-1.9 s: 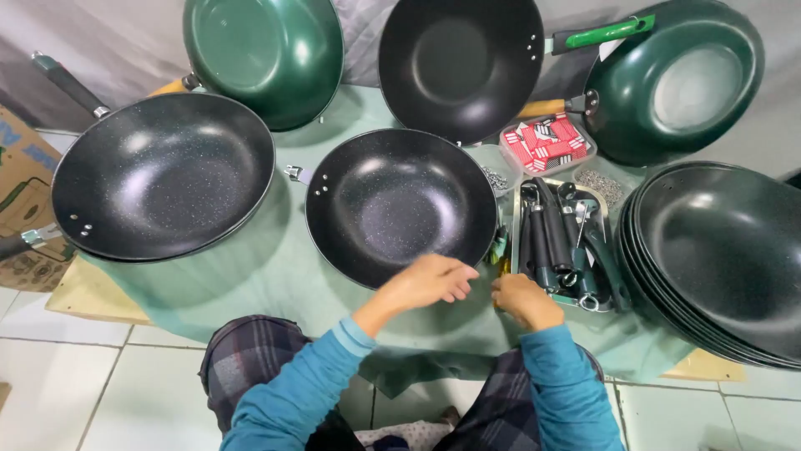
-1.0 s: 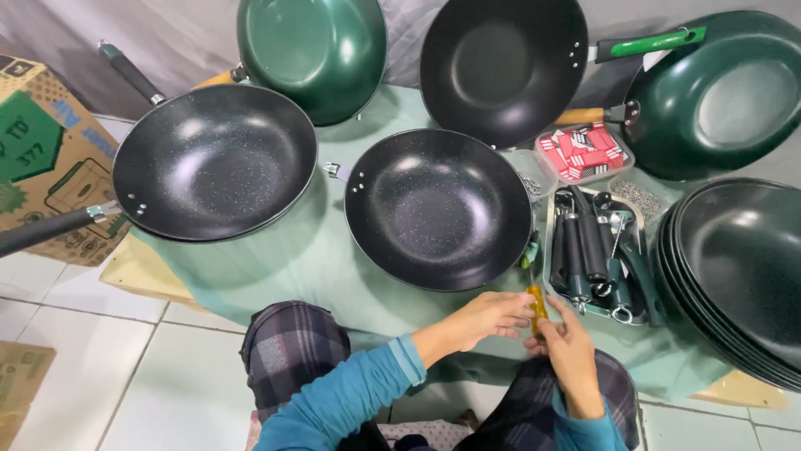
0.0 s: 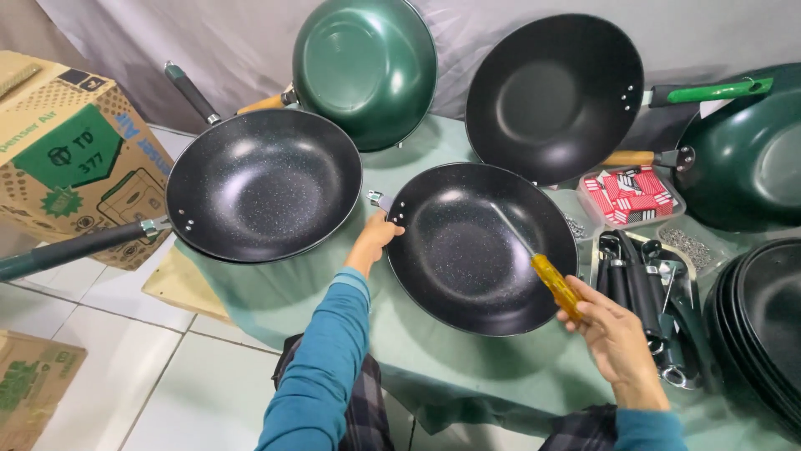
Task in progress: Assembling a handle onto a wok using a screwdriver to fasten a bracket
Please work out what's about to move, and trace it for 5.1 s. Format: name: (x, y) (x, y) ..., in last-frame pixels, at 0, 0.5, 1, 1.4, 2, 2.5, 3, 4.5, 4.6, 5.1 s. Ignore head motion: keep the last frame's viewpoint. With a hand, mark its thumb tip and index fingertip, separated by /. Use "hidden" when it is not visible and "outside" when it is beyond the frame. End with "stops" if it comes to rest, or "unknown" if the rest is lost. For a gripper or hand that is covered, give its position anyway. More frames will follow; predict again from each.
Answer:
yellow-handled screwdriver: (538, 261) (497, 218) (486, 209) (487, 204) (483, 207) stops
left hand: (401, 230)/(397, 210) (427, 210)/(424, 184) (413, 209)/(423, 203) (413, 208)/(422, 201) (414, 208)/(425, 196) (416, 209)/(425, 198) (417, 208)/(428, 187) (415, 211)/(425, 193) (416, 210)/(425, 192) (414, 211)/(424, 187)
right hand: (577, 306)/(570, 280) (538, 254)/(533, 235) (534, 254)/(523, 236) (537, 252)/(525, 235) (534, 253)/(523, 236) (528, 264)/(535, 230) (539, 248)/(537, 235) (543, 248)/(530, 242) (543, 246)/(528, 241) (540, 254)/(531, 243)

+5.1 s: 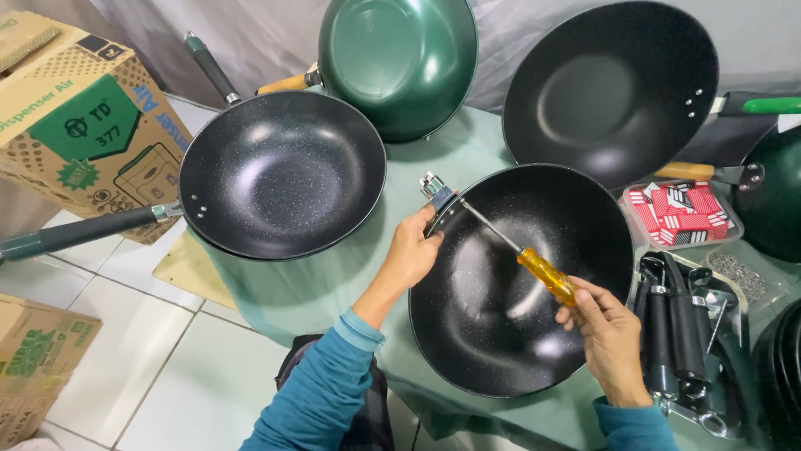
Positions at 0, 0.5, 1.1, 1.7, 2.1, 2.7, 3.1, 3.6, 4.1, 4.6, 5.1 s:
right hand: (580, 294)/(569, 279) (574, 296)/(570, 282) (574, 295)/(571, 280) (577, 292)/(566, 278) (571, 299)/(577, 278) (570, 297)/(568, 279) (574, 291)/(559, 278) (578, 289)/(565, 281) (571, 294)/(567, 279) (568, 297)/(572, 274) (562, 302)/(566, 279)

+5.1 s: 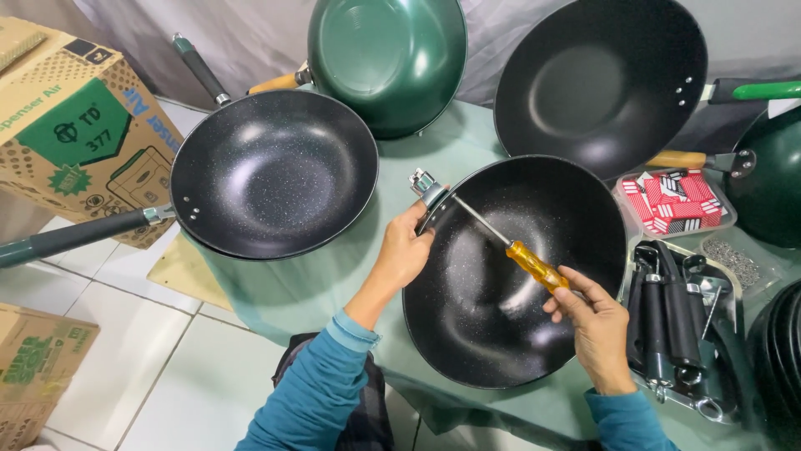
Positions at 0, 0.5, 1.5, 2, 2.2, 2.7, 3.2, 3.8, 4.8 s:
right hand: (557, 293)/(560, 270) (554, 292)/(556, 268) (565, 287)/(557, 266) (568, 287)/(565, 269) (561, 291)/(561, 269) (564, 292)/(565, 264) (575, 284)/(564, 264) (567, 286)/(556, 272) (567, 289)/(566, 269)

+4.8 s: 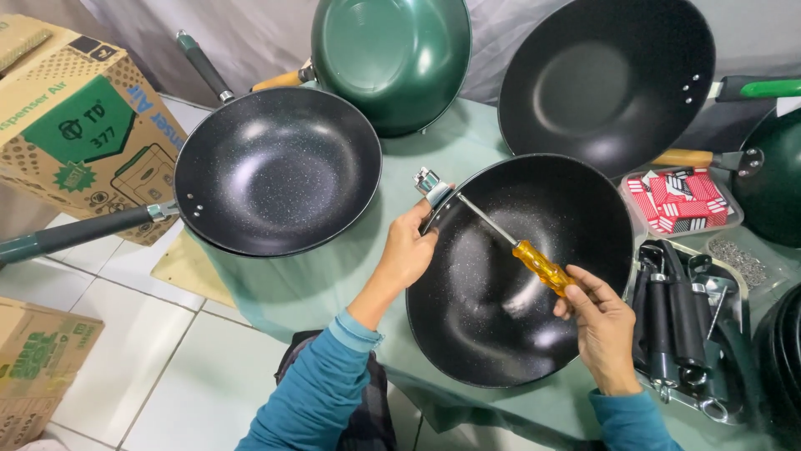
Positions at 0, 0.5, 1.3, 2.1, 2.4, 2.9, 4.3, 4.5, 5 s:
left hand: (433, 229)/(450, 185) (434, 231)/(453, 187) (439, 227)/(453, 187) (437, 229)/(452, 186) (436, 230)/(452, 186) (441, 225)/(451, 196) (438, 228)/(448, 198) stops

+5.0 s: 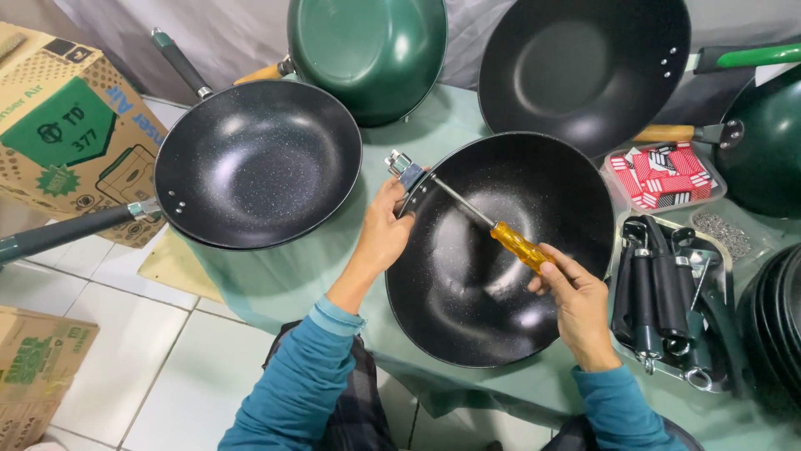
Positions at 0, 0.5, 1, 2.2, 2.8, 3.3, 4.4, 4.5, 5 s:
yellow-handled screwdriver: (498, 229) (497, 227) (482, 240) (480, 245) (488, 235) stops
right hand: (544, 266)/(546, 246) (540, 268)/(546, 243) (511, 283)/(511, 264) (517, 288)/(513, 270) (534, 278)/(539, 255) (548, 266)/(546, 246) (546, 270)/(550, 246) (555, 264)/(554, 242) (557, 261)/(546, 251)

